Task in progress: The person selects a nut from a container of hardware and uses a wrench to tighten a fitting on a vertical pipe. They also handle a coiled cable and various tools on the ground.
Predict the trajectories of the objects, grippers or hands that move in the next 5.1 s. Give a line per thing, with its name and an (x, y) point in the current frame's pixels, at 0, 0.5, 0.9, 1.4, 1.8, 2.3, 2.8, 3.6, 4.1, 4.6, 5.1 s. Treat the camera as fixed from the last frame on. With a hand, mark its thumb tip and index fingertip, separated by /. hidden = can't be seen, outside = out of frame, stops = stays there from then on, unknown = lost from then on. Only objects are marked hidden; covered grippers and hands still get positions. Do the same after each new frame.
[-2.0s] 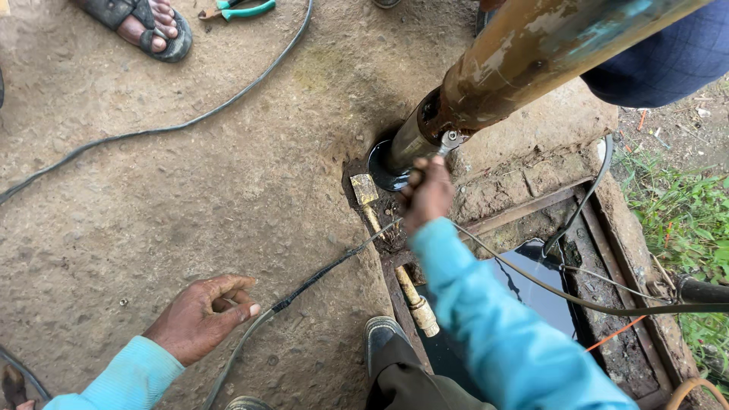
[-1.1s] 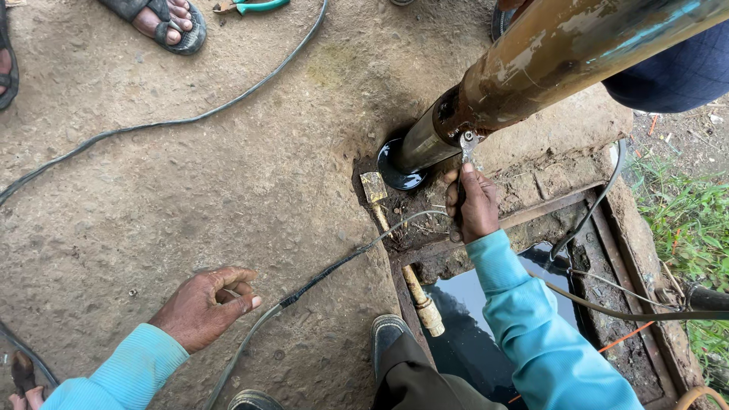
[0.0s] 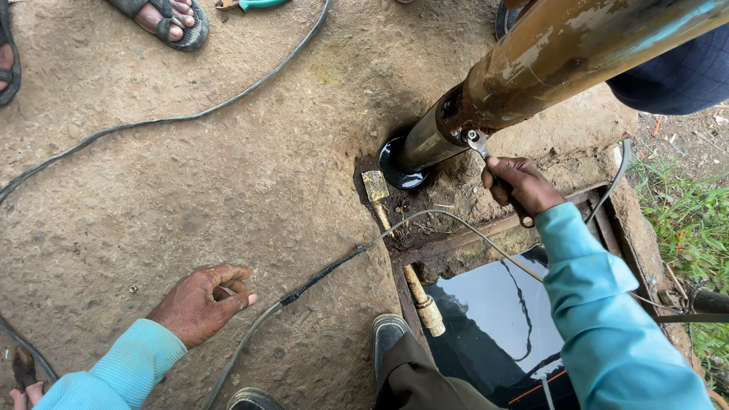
steel combination wrench: (497, 175) (404, 151) (460, 178) (487, 175) (448, 154) (485, 177) (473, 169) (467, 169) (420, 143) (473, 210) (489, 188)
left hand: (259, 296)/(248, 275) (272, 291)/(262, 271) (243, 305)/(233, 282) (251, 298)/(238, 279) (261, 293)/(250, 272) (252, 296)/(242, 272) (255, 294)/(243, 274) (256, 277)/(239, 252) (336, 190)/(315, 163) unknown
right hand: (491, 162)/(488, 184) (416, 146)/(391, 145) (462, 178)/(450, 199) (487, 161)/(478, 185) (453, 156)/(429, 159) (486, 163)/(475, 187) (472, 157)/(456, 180) (470, 159)/(456, 181) (427, 134)/(404, 136) (469, 204)/(455, 225) (490, 186)/(474, 203)

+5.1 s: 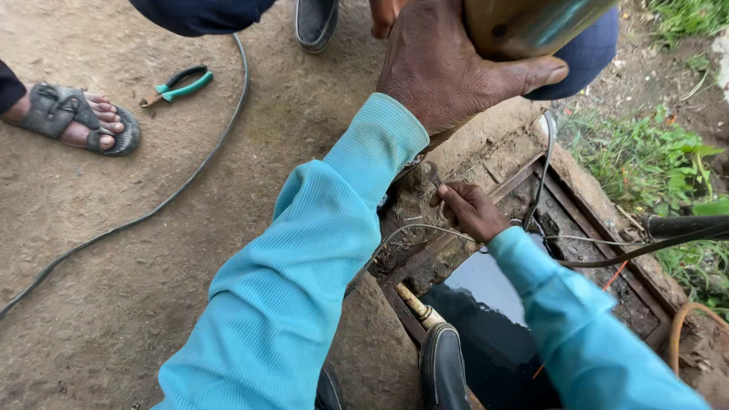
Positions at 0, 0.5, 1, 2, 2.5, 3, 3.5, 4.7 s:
steel combination wrench: (442, 191) (429, 211) (424, 215) (415, 223) (417, 201) (420, 177) (413, 173) (421, 192)
left hand: (551, 79)/outside (563, 89)/(520, 8) (563, 88)/outside (555, 93)/(516, 4) (563, 96)/(525, 1) (556, 93)/(515, 11) (538, 85)/outside (536, 85)/(489, 16)
right hand: (442, 190)/(434, 209) (426, 185)/(414, 206) (400, 185)/(388, 199) (415, 187)/(411, 207) (388, 192)/(373, 197) (407, 167)/(409, 173) (401, 163)/(407, 172) (419, 179)/(407, 190)

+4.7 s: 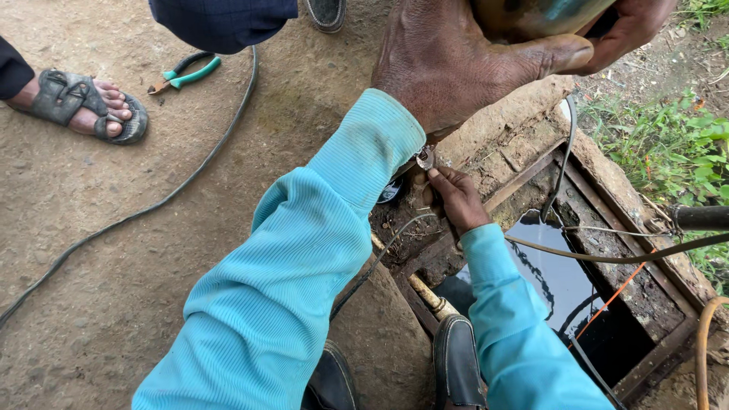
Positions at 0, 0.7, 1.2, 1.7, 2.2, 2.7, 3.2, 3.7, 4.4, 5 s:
steel combination wrench: (435, 184) (414, 166) (422, 185) (411, 163) (426, 187) (426, 187) (426, 187) (424, 186) (421, 186) (414, 189)
right hand: (433, 171)/(420, 182) (410, 161)/(395, 161) (423, 170)/(406, 183) (411, 161)/(396, 162) (425, 168)/(411, 185) (412, 163)/(399, 165) (426, 170)/(411, 186) (409, 165)/(393, 174) (425, 170)/(411, 190) (415, 181)/(399, 192)

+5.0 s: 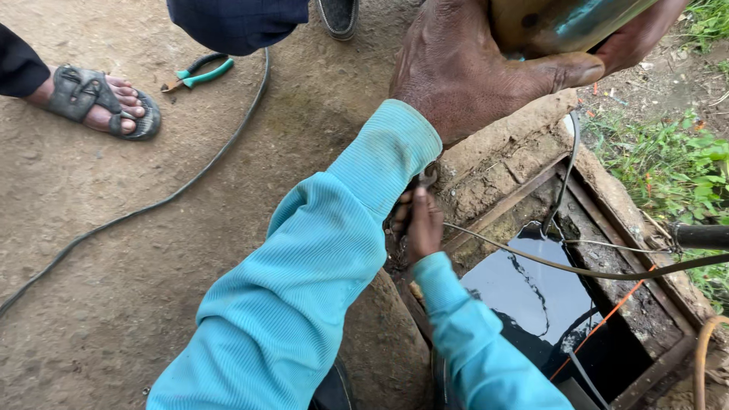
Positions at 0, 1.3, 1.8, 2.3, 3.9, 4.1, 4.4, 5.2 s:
steel combination wrench: (418, 194) (415, 186) (420, 196) (424, 206) hidden hidden (435, 210) (433, 209)
left hand: (588, 87)/outside (585, 84)/outside (595, 88)/outside (591, 86)/(541, 17) (588, 86)/(536, 14) (593, 87)/(536, 10) (587, 91)/(529, 31) (589, 95)/(536, 18)
right hand: (420, 186)/(403, 196) (415, 180)/(397, 173) (420, 167)/(408, 183) (426, 181)/(416, 200) (533, 179)/(551, 164) (456, 182)/(453, 195) (442, 184)/(431, 204) (600, 174)/(615, 161)

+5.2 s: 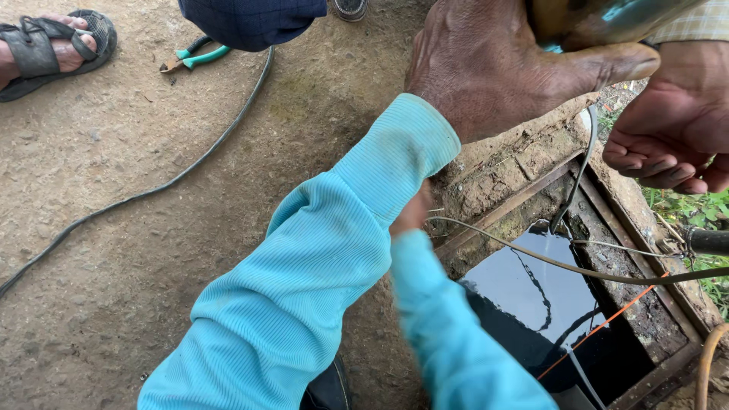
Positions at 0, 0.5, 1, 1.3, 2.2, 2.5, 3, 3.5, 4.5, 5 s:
steel combination wrench: (440, 201) (439, 200) hidden hidden (417, 188) (438, 202) (438, 204) (439, 206) (446, 205) (423, 194)
left hand: (630, 86)/outside (635, 82)/(567, 4) (638, 78)/(571, 8) (630, 79)/(564, 12) unknown
right hand: (622, 172)/(640, 158) (448, 182)/(432, 202) (498, 180)/(508, 190) (473, 171)/(477, 190) (428, 178)/(409, 193) (449, 172)/(435, 195) (624, 171)/(645, 158) (511, 170)/(525, 185) (438, 152)/(430, 181) (590, 153)/(623, 190)

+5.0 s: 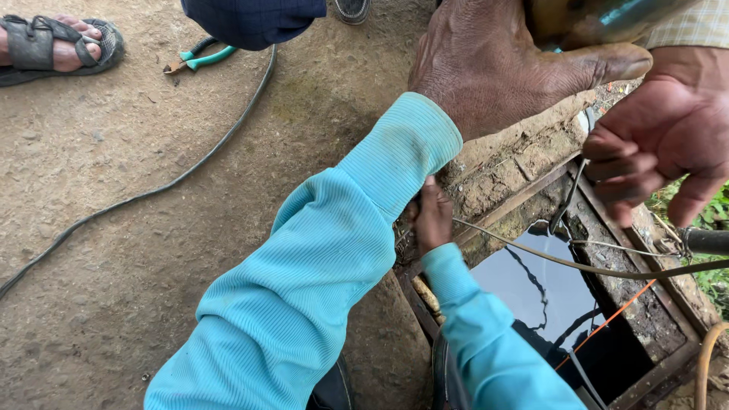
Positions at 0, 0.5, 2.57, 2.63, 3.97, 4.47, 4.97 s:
steel combination wrench: (421, 196) hidden (435, 211) (439, 208) hidden (432, 211) hidden
left hand: (630, 78)/outside (633, 77)/outside (627, 86)/(560, 12) (628, 86)/(562, 5) unknown
right hand: (585, 156)/(617, 192) (619, 158)/(637, 135) (625, 171)/(643, 146) (622, 173)/(641, 148) (541, 182)/(557, 178) (441, 167)/(431, 198) (627, 170)/(647, 147)

